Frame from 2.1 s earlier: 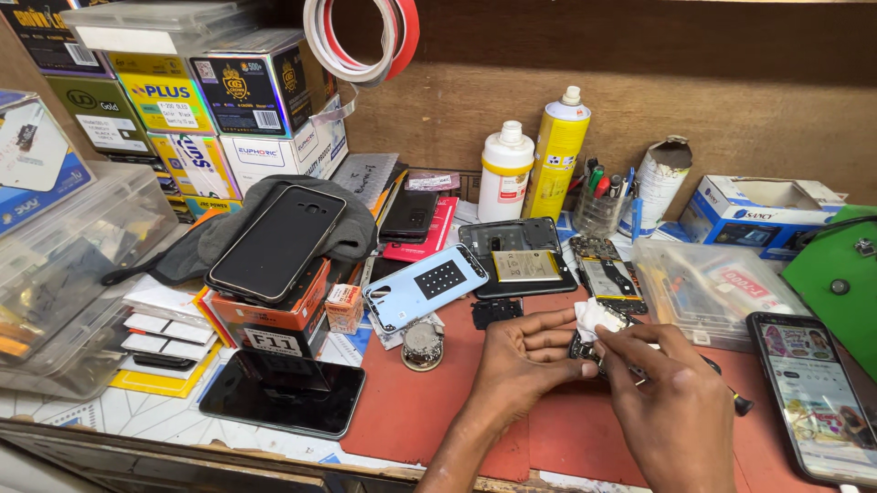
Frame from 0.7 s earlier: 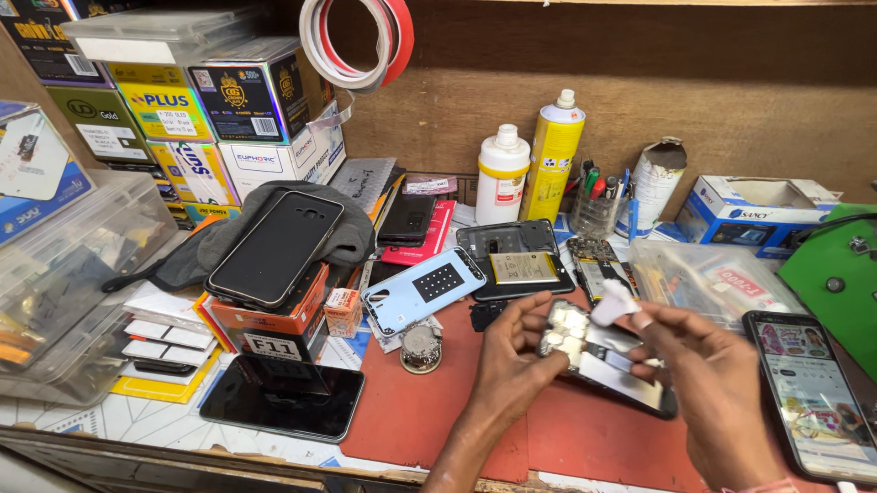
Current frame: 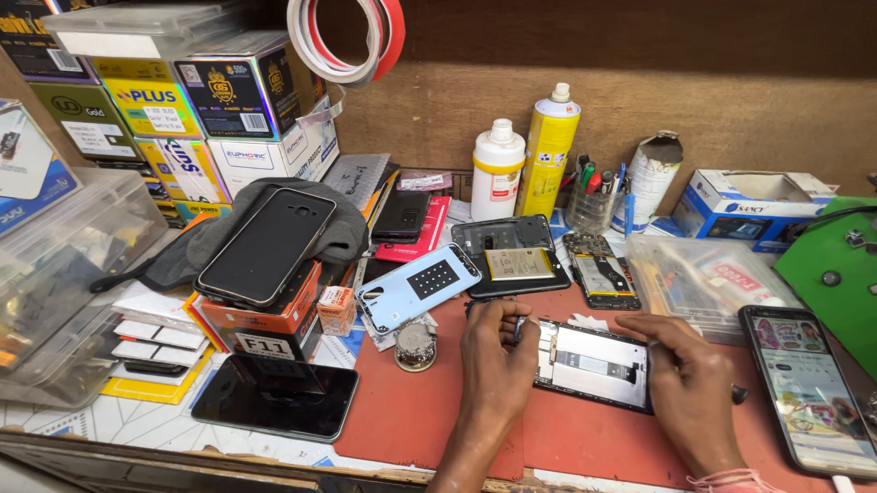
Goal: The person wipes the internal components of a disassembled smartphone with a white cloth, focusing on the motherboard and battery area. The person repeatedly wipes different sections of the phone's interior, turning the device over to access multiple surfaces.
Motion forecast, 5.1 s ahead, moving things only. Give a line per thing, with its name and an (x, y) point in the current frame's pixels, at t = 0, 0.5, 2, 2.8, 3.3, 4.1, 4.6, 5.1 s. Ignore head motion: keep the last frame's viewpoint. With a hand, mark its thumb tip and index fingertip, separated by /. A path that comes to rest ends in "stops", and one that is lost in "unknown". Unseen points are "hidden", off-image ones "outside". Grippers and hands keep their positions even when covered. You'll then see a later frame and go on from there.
disassembled smartphone with exposed motherboard: (592, 366) (595, 372) (606, 381) (598, 384) (598, 384) (579, 371) stops
metal tweezers: (633, 337) (629, 342) (626, 347) (627, 356) (616, 358) hidden hidden hidden
left hand: (531, 322)/(526, 312) (547, 339)/(528, 317) (622, 410)/(619, 384) (588, 349)/(591, 354) (588, 369)/(589, 345) (515, 350)/(518, 332) (508, 348)/(521, 340) (520, 356)/(512, 347)
right hand: (657, 342)/(626, 320) (652, 354)/(625, 332) (668, 359)/(633, 341) (603, 358)/(601, 337) (603, 364)/(600, 343) (569, 401)/(577, 341) stops

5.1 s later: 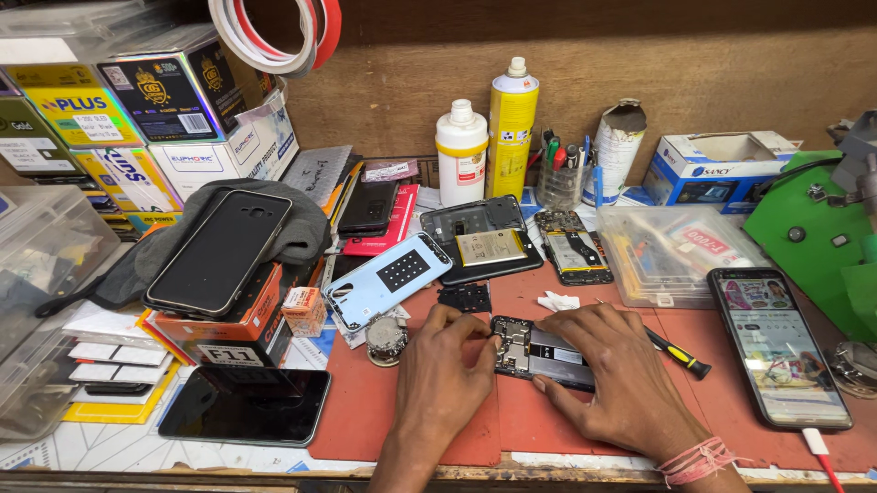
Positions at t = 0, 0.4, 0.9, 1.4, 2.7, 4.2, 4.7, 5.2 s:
left hand: (490, 343)/(482, 335) (482, 328)/(473, 330) (473, 319)/(466, 339) (479, 324)/(483, 314) (454, 343)/(446, 303) (451, 325)/(449, 323) (521, 365)/(522, 350) (485, 333)/(487, 322)
right hand: (542, 384)/(545, 327) (537, 386)/(545, 327) (537, 385)/(543, 327) (539, 382)/(546, 328) (543, 382)/(547, 322) (541, 381)/(548, 325) (538, 383)/(547, 345) (551, 369)/(551, 356)

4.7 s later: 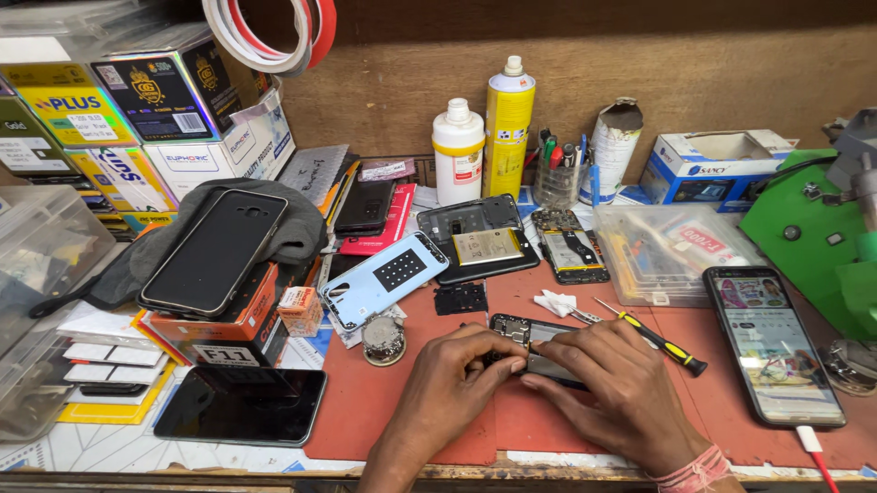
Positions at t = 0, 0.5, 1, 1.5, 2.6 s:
left hand: (517, 365)/(518, 349) (481, 333)/(483, 322) (478, 344)/(479, 335) (479, 337)/(480, 328) (503, 322)/(501, 318)
right hand: (534, 383)/(543, 345) (547, 368)/(547, 356) (546, 366)/(552, 353) (538, 364)/(543, 351) (534, 328)/(541, 318)

